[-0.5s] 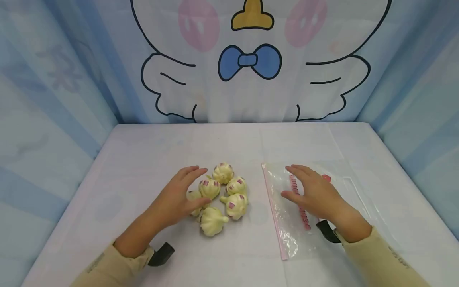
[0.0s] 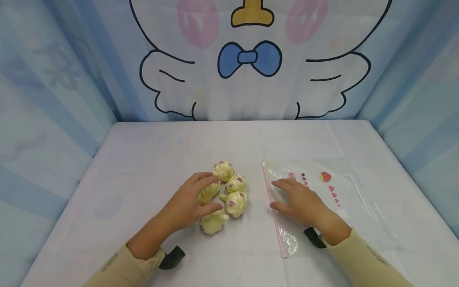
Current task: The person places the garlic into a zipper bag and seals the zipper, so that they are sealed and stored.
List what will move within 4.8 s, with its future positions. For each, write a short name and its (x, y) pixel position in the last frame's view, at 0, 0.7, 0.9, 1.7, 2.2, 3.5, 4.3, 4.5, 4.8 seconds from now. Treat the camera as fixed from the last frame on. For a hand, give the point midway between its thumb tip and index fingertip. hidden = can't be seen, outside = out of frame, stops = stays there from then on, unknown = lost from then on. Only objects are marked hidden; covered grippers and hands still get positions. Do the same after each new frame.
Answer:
clear zipper bag with pink seal: (328, 204) (328, 204) (326, 205) (332, 203) (331, 194) (325, 187) (305, 193) (297, 189) (300, 183)
left hand: (222, 191) (227, 194) (228, 194) (247, 194) (266, 186) (273, 182) (272, 183) (267, 180) (264, 179)
right hand: (273, 193) (271, 194) (273, 194) (283, 190) (285, 187) (287, 184) (295, 179) (306, 172) (318, 169)

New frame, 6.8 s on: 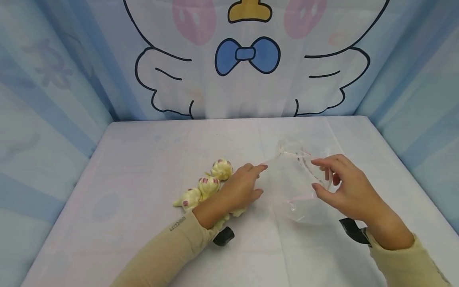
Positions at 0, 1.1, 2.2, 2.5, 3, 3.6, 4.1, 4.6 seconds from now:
garlic bulb with purple marks: hidden (212, 220) (212, 220) (212, 220) (214, 220) (211, 222) (213, 224) (231, 212)
left hand: (266, 178) (245, 181) (221, 201) (222, 211) (222, 216) (216, 219) (219, 219) (226, 207)
right hand: (314, 175) (304, 165) stops

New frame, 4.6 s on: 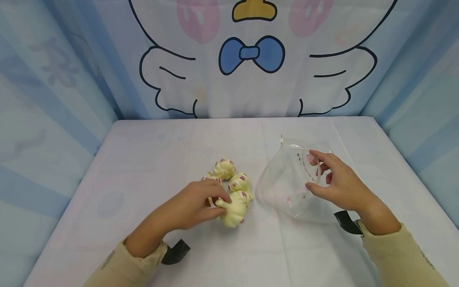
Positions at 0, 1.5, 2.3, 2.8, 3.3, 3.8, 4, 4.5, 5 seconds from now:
garlic bulb with purple marks: (234, 212) (277, 183) (288, 187) (288, 186) (290, 188) (289, 187) (288, 187) (294, 187) (301, 190)
left hand: (229, 207) (263, 184) (277, 185) (278, 182) (280, 183) (280, 184) (279, 183) (281, 182) (285, 186)
right hand: (308, 169) (308, 169) (306, 169) (303, 168) (300, 168) (300, 168) (298, 168) stops

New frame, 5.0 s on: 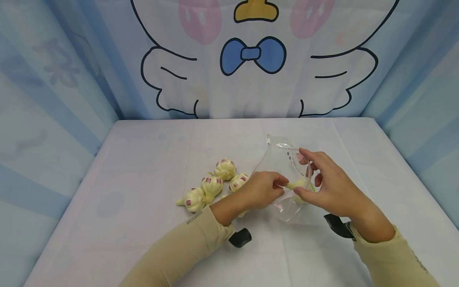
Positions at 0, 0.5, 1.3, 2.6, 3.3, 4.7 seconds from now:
left hand: (286, 187) (285, 186) (250, 187) (244, 204) (244, 207) (240, 200)

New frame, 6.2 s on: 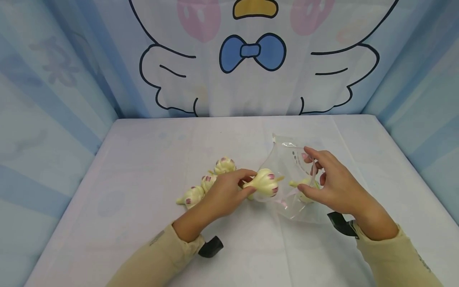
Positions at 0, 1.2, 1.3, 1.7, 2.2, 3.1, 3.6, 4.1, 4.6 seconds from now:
garlic bulb with purple marks: (265, 183) (280, 192) (281, 193) (282, 190) (282, 188) (284, 184) (288, 181) (295, 179) (299, 180)
left hand: (258, 182) (271, 190) (270, 190) (271, 187) (272, 187) (274, 186) (276, 182) (280, 182) (287, 182)

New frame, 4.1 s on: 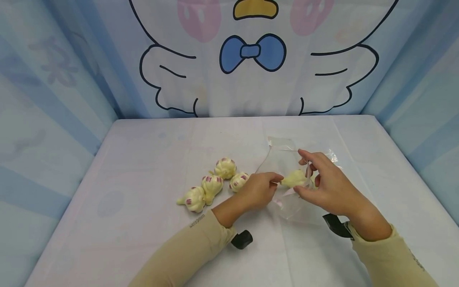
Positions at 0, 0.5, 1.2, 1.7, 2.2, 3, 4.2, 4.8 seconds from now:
garlic bulb with purple marks: (239, 182) (239, 182) (239, 182) (239, 182) (239, 182) (247, 189) (248, 187) (248, 182)
left hand: (281, 182) (287, 182) (279, 184) (260, 181) (250, 182) (246, 190) (250, 194) (247, 185)

